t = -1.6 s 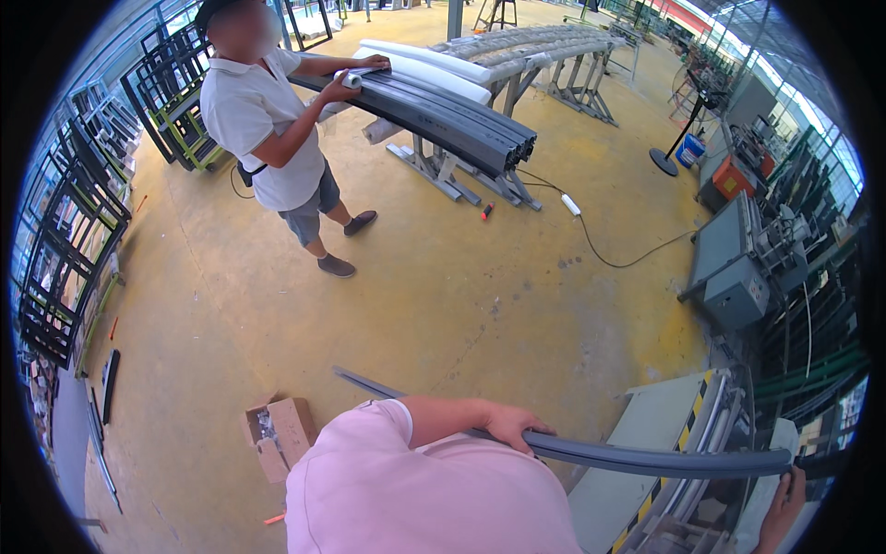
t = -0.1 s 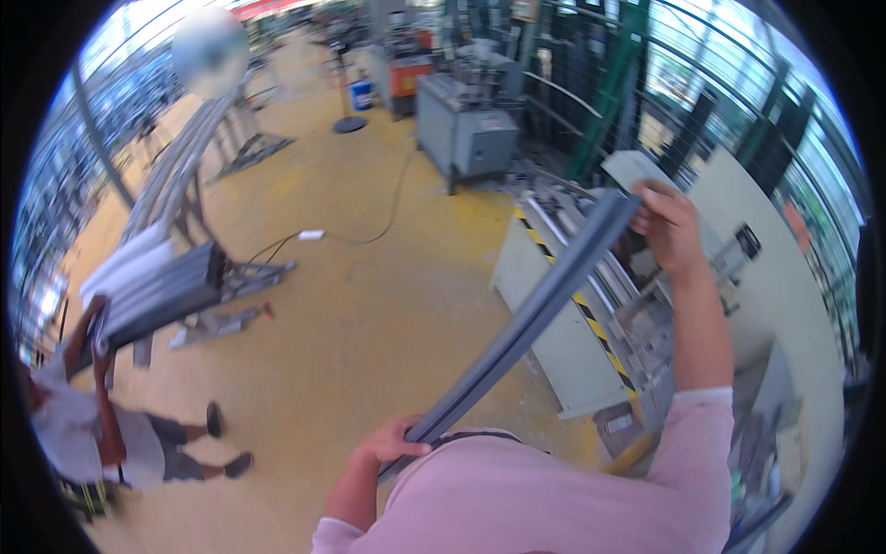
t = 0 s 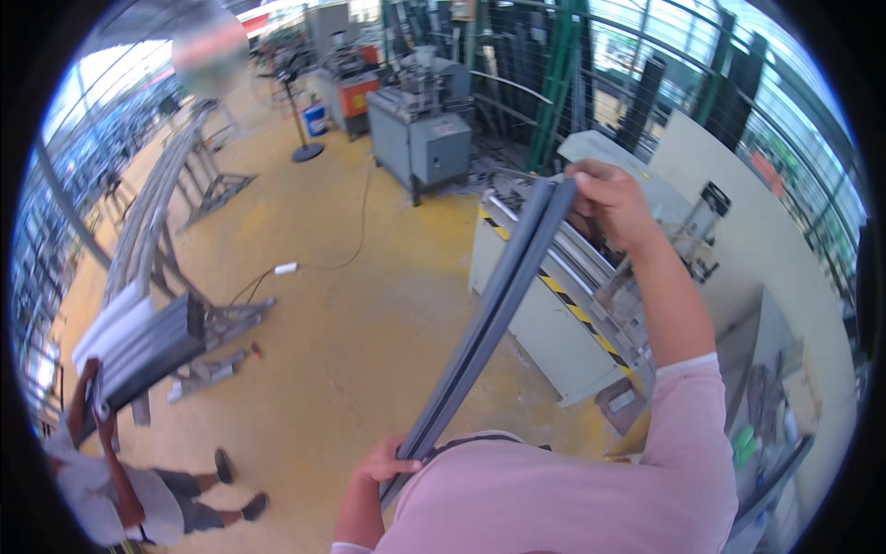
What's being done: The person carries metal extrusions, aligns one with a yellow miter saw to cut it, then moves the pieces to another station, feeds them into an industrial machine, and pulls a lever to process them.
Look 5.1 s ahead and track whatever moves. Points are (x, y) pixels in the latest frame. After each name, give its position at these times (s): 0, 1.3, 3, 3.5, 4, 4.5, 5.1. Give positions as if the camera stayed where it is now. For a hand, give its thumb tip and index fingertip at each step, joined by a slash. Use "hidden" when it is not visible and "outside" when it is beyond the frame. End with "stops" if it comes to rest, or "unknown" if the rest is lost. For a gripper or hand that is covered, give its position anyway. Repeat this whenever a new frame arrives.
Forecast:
pair of long gray metal extrusions: (451, 388) (423, 434) (433, 467) (473, 450) (484, 438) (472, 438) (468, 441)
left hand: (422, 469)/(428, 447) (440, 448)/(422, 408) outside (365, 509)/(364, 520) (371, 510)/(369, 508) (410, 483)/(406, 481) (394, 472)/(381, 484)
right hand: (584, 175)/(569, 178) (594, 157)/(583, 148) (500, 353)/(491, 362) (586, 346)/(568, 366) (606, 329)/(588, 347) (561, 365)/(561, 375) (586, 350)/(591, 356)

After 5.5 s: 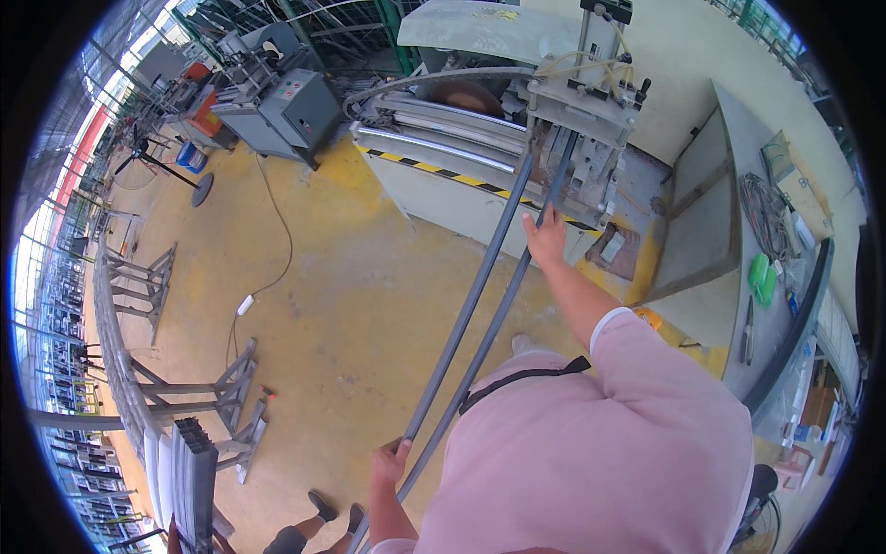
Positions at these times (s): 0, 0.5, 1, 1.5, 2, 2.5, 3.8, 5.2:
pair of long gray metal extrusions: (448, 385) (448, 384) (453, 384) (471, 352) (478, 326) (477, 316) (475, 329) (439, 339)
saw's sliding carriage with pneumatic clamp: (579, 114) (579, 114) (579, 114) (579, 114) (579, 114) (579, 114) (574, 125) (555, 122)
left hand: (409, 443)/(404, 443) (415, 425)/(405, 427) (449, 382)/(441, 391) (475, 326)/(465, 347) (488, 340)/(461, 334) (487, 344)/(457, 335) (491, 338)/(465, 335) (474, 311)/(452, 304)
right hand: (520, 220)/(545, 204) (515, 214)/(530, 193) (501, 274)/(519, 249) (504, 270)/(508, 269) (507, 268)/(510, 262) (623, 95)/(626, 86) (597, 160)/(608, 167) (589, 151)/(598, 158)

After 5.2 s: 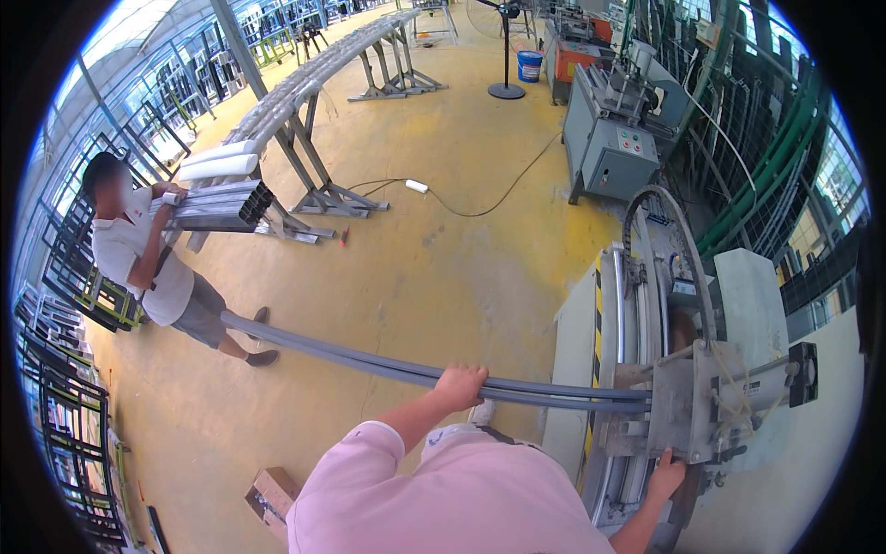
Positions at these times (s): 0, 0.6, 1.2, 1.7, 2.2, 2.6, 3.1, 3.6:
pair of long gray metal extrusions: (443, 378) (444, 357) (476, 304) (468, 362) (464, 418) (465, 418) (453, 428) (418, 418)
saw's sliding carriage with pneumatic clamp: (685, 406) (687, 376) (692, 318) (682, 377) (685, 438) stops
left hand: (479, 401)/(478, 379) (486, 375)/(486, 356) (488, 321)/(486, 298) (471, 379)/(467, 354) (465, 434)/(462, 408) (501, 427)/(489, 406) (484, 434)/(487, 421) (408, 408)/(419, 394)
right hand: (670, 448)/(667, 459) (677, 423)/(674, 436) (678, 357)/(683, 367) (668, 419)/(670, 426) (744, 466)/(760, 458) (681, 506)/(680, 499) (589, 436)/(572, 434) (493, 425)/(485, 424)

